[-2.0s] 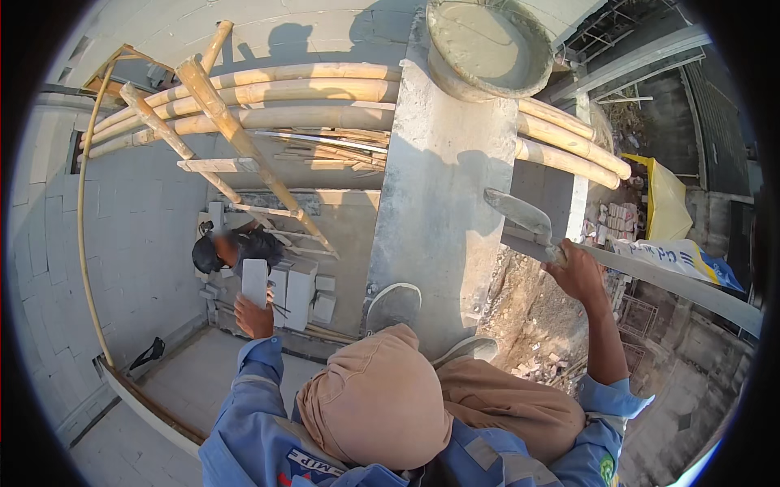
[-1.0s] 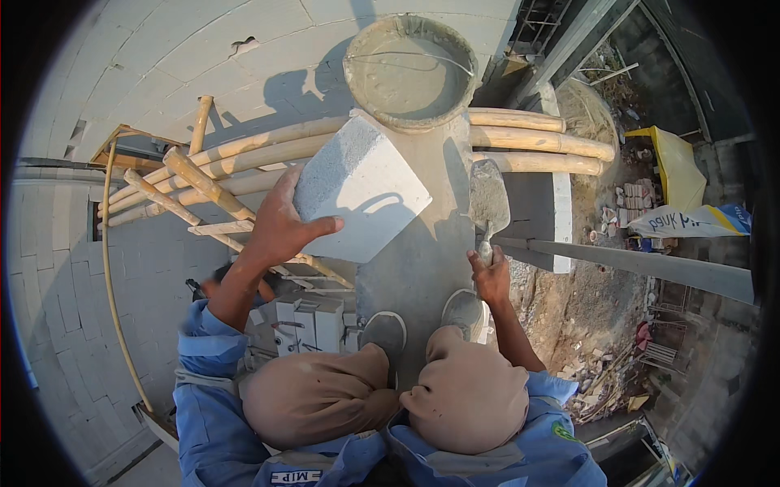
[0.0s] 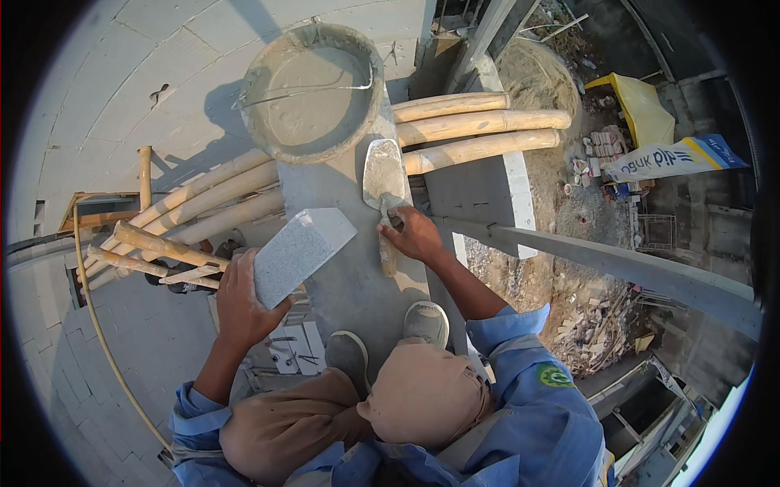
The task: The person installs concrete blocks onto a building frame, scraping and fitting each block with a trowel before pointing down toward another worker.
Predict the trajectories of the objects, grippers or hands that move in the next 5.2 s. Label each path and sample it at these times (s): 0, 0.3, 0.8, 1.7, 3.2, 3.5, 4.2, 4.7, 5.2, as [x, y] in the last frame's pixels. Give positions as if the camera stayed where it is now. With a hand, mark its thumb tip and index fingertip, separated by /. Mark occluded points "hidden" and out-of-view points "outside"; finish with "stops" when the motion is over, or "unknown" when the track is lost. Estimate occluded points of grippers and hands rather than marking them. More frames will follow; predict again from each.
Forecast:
light grey concrete block: [301, 253] [308, 250] [296, 245] [291, 235] [546, 125] [532, 71] [532, 67] [522, 64] [520, 66]
metal trowel with wooden handle: [385, 192] [394, 190] [384, 190] [382, 189] [406, 190] stops
left hand: [286, 299]/[255, 251] [290, 295]/[260, 242] [272, 292]/[241, 242] [255, 274]/[239, 217] [278, 202]/[263, 176] [336, 228]/[311, 190] [348, 245]/[333, 215] [350, 251]/[335, 218] [348, 254]/[346, 225]
right hand: [380, 229]/[396, 214] [382, 226]/[403, 213] [379, 232]/[398, 211] [365, 248]/[386, 234] [545, 136]/[582, 150] [533, 73]/[566, 87] [534, 64]/[566, 67] [520, 48]/[551, 53] [518, 42]/[545, 48]

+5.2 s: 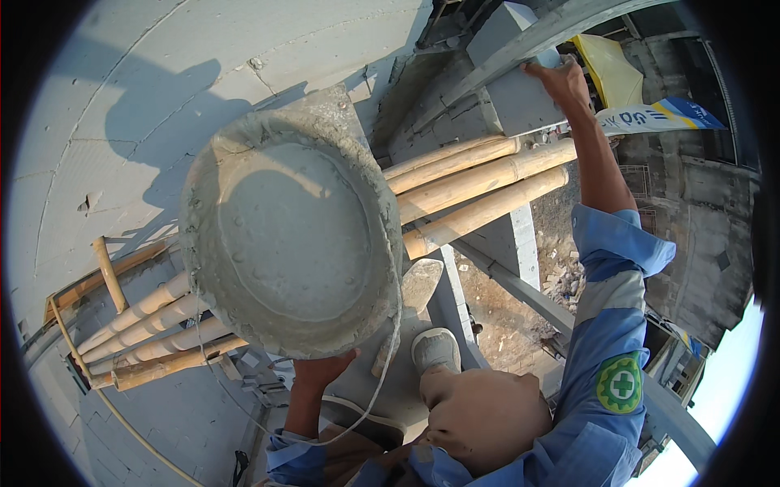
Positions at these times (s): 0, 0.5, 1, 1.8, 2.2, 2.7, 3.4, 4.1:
light grey concrete block: [524, 95] [515, 92] [511, 91] [509, 96] [511, 96] [529, 87] [549, 240] [269, 421]
left hand: [359, 354]/[348, 324] [360, 350]/[350, 324] [357, 351]/[347, 324] [356, 350]/[346, 323] [357, 345]/[345, 321] [360, 352]/[341, 314] [336, 365]/[314, 315] [232, 449]/[257, 409]
right hand: [526, 67]/[553, 67] [519, 73]/[557, 64] [516, 86]/[548, 59] [515, 87]/[541, 57] [518, 85]/[547, 57] [540, 75]/[565, 47] [574, 290]/[615, 227] [339, 427]/[280, 427]

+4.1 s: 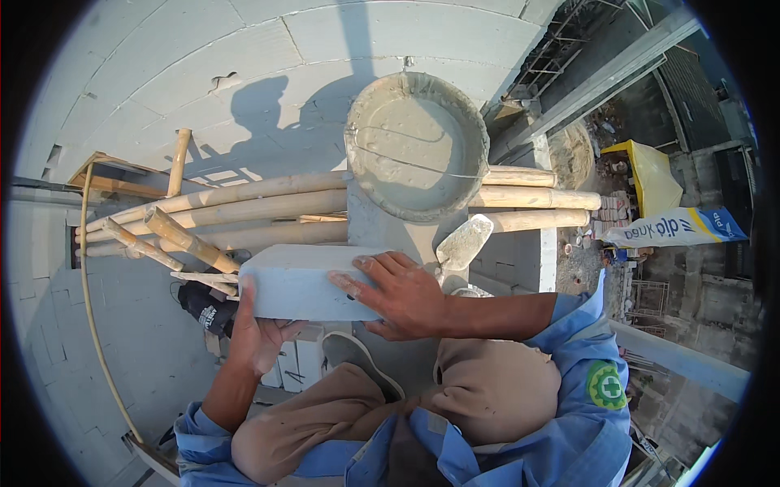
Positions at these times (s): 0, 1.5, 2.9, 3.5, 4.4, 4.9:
light grey concrete block: [312, 282] [322, 291] [316, 285] [234, 262] stops
metal trowel with wooden handle: [459, 251] [450, 265] [309, 230] [257, 227] [174, 151] [168, 125]
left hand: [254, 292]/[292, 286] [315, 352]/[281, 296] [323, 336]/[284, 292] [243, 300]/[209, 274] [246, 302]/[209, 279] [247, 305]/[211, 280]
right hand: [370, 324]/[332, 275] [452, 283]/[456, 288] [398, 262]/[398, 229] [328, 240]/[333, 214] [238, 194]/[233, 170] [217, 204]/[217, 174]

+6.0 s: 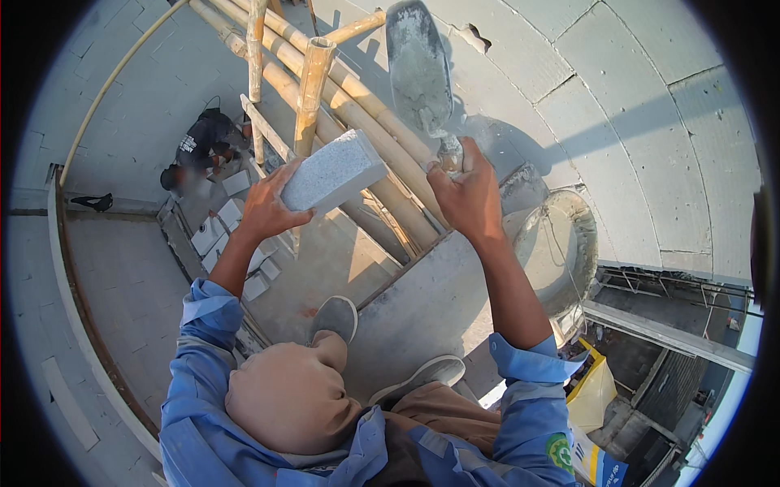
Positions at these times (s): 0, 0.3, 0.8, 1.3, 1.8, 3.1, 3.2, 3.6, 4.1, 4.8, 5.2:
light grey concrete block: [333, 174] [332, 181] [331, 175] [331, 183] [334, 182] [329, 187] [331, 179] [332, 181] [331, 187] [328, 190] [324, 189]
metal trowel with wooden handle: [424, 85] [374, 146] [416, 89] [519, 87] [383, 133] [377, 154] [387, 114] [395, 105] [402, 118] [368, 146] [366, 153]
right hand: [430, 175]/[444, 159] [422, 194]/[433, 176] [428, 182]/[446, 164] [436, 168]/[454, 155] [428, 191]/[444, 176] [422, 208]/[434, 193] [421, 196]/[438, 180] [420, 191]/[439, 173] [411, 200]/[427, 181] stops

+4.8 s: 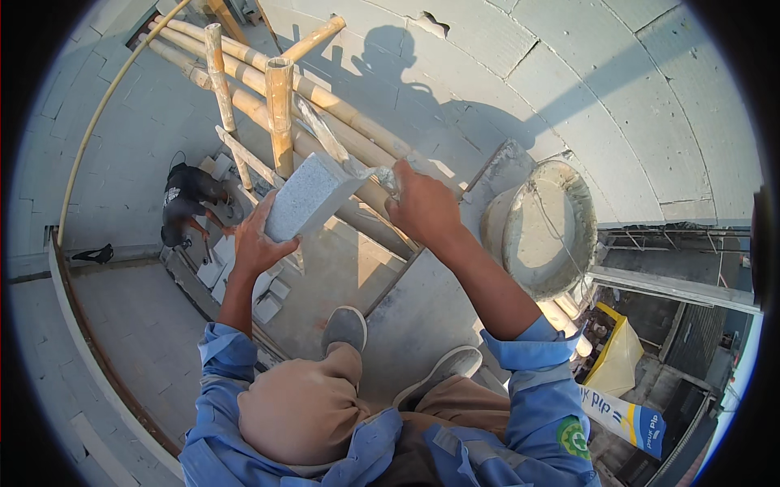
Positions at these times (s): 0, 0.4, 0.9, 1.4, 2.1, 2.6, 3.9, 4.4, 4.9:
light grey concrete block: [311, 198] [307, 199] [299, 190] [316, 183] [330, 186] [314, 186] [312, 194] [309, 196] [316, 189]
metal trowel with wooden handle: [339, 149] [339, 156] [358, 183] [373, 200] [616, 278] [433, 204] [358, 102] [344, 158] [414, 83]
left hand: [293, 240]/[275, 190] [291, 240]/[272, 189] [278, 235]/[260, 187] [288, 216]/[274, 168] [295, 216]/[282, 164] [293, 225]/[279, 170] [291, 239]/[278, 185] stops
right hand: [395, 194]/[406, 169] [396, 195]/[404, 171] [395, 227]/[404, 203] [427, 263]/[432, 238] [617, 313]/[632, 305] [470, 266]/[476, 242] [396, 192]/[407, 173] [395, 197]/[407, 179] [396, 192]/[408, 167]

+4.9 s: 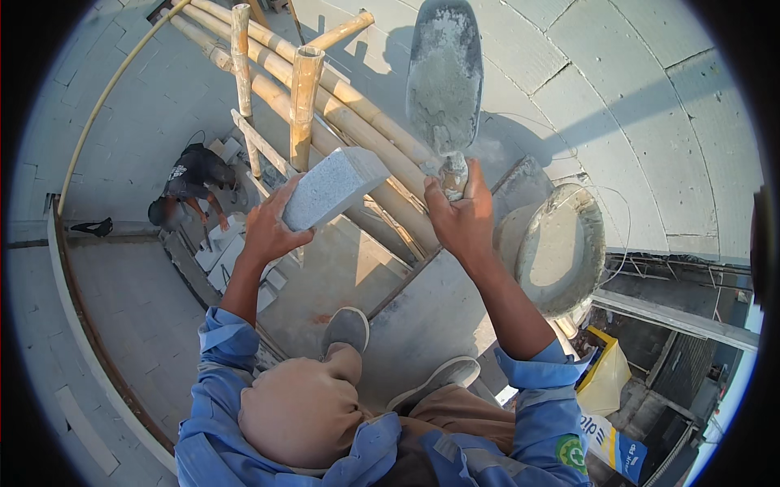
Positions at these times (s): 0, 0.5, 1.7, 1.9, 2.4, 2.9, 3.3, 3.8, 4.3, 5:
light grey concrete block: [333, 190] [327, 195] [327, 193] [333, 191] [330, 195] [336, 183] [340, 181] [342, 181] [374, 194] [378, 195]
metal trowel with wooden handle: [445, 95] [360, 151] [366, 161] [415, 101] [410, 194] [580, 272] [562, 258] [562, 268] [543, 261] [575, 262]
left hand: [305, 237]/[299, 178] [306, 238]/[300, 180] [306, 235]/[300, 177] [307, 234]/[301, 175] [300, 234]/[289, 181] [315, 213]/[295, 164] [326, 208]/[297, 161] [331, 205]/[297, 158] [347, 228]/[327, 180] [343, 231]/[323, 184]
right hand: [416, 201]/[429, 178] [417, 203]/[428, 180] [422, 213]/[431, 197] [423, 194]/[433, 171] [450, 246]/[467, 222] [573, 331]/[594, 318] [554, 300]/[568, 294] [552, 318]/[567, 311] [544, 309]/[549, 311] [552, 322]/[553, 314]

